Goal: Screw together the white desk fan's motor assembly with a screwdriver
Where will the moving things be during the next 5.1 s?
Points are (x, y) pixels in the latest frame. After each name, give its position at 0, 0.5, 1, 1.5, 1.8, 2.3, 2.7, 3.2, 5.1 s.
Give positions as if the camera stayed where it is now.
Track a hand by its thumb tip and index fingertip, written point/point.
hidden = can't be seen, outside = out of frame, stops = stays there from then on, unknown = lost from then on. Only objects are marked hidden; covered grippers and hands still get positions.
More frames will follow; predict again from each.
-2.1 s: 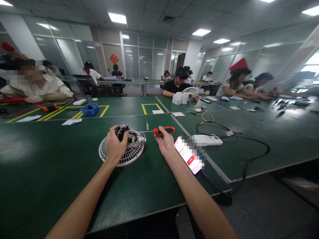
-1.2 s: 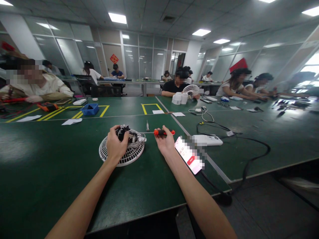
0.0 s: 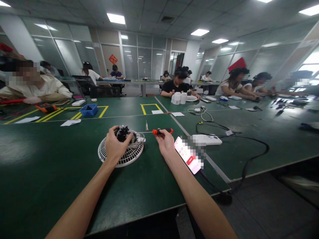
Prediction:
white fan grille with black motor: (122, 147) (121, 146) (121, 146) (121, 147) (122, 146) (121, 147) (120, 147) (110, 148) hidden
red and black screwdriver: (156, 132) (156, 132) (156, 132) (156, 133) (156, 133) (160, 141) (159, 139) (157, 144) (159, 145)
left hand: (131, 134)/(118, 126) (131, 135)/(118, 126) (130, 135)/(119, 126) (130, 135)/(119, 126) (130, 134)/(120, 126) (130, 134)/(120, 126) (130, 135)/(119, 125) (118, 136)/(108, 124) unknown
right hand: (159, 130)/(164, 129) (158, 129)/(164, 130) (159, 130)/(163, 130) (158, 131)/(162, 131) (158, 130)/(162, 131) (159, 131)/(163, 132) (152, 131)/(156, 133) (152, 140)/(154, 132) (156, 141)/(153, 137)

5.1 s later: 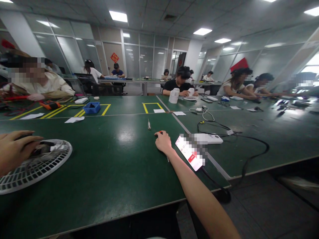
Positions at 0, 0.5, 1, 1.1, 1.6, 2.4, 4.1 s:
white fan grille with black motor: hidden hidden (31, 161) (31, 161) (31, 161) (31, 161) (56, 153)
right hand: (158, 139)/(155, 135) (158, 139)/(155, 135) (158, 139)/(154, 135) (158, 139)/(154, 135) (158, 137)/(152, 139) (149, 139)/(144, 140) (134, 150)/(137, 139)

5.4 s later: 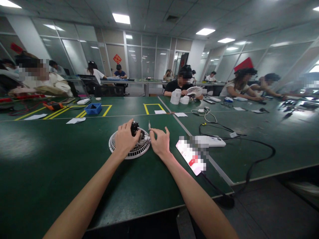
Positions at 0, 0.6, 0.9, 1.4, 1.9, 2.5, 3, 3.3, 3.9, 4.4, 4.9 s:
red and black screwdriver: (163, 145) (163, 145) (163, 145) (163, 145) (164, 145) (164, 146) (163, 146) (157, 138) (160, 126) stops
left hand: (139, 130)/(132, 119) (141, 141)/(144, 134) (139, 141)/(142, 136) (135, 136)/(136, 134) (133, 133)/(133, 133) (133, 134)/(132, 136) (132, 134)/(133, 133) (133, 134)/(134, 133) (134, 134)/(133, 130) stops
right hand: (152, 131)/(148, 131) (139, 139)/(137, 141) (136, 143)/(134, 143) (137, 142)/(132, 136) (152, 133)/(149, 132) (159, 140)/(162, 134) (159, 143)/(161, 137) (153, 132)/(156, 128) (164, 120)/(171, 124) stops

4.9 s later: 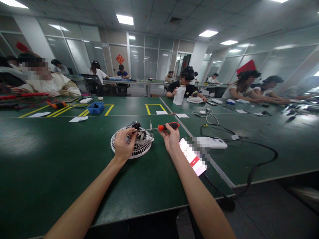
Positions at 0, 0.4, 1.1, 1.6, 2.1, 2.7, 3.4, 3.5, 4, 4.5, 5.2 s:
left hand: (136, 134)/(134, 130) (135, 134)/(133, 129) (138, 134)/(132, 121) (136, 132)/(129, 122) (134, 132)/(129, 125) (135, 132)/(129, 125) (137, 132)/(129, 126) (137, 132)/(129, 126) (137, 133)/(130, 124) (137, 133)/(135, 121) (137, 133)/(137, 126)
right hand: (165, 122)/(171, 126) (164, 122)/(170, 124) (166, 121)/(171, 125) (170, 122)/(177, 128) (167, 125)/(174, 129) (167, 125)/(173, 130) stops

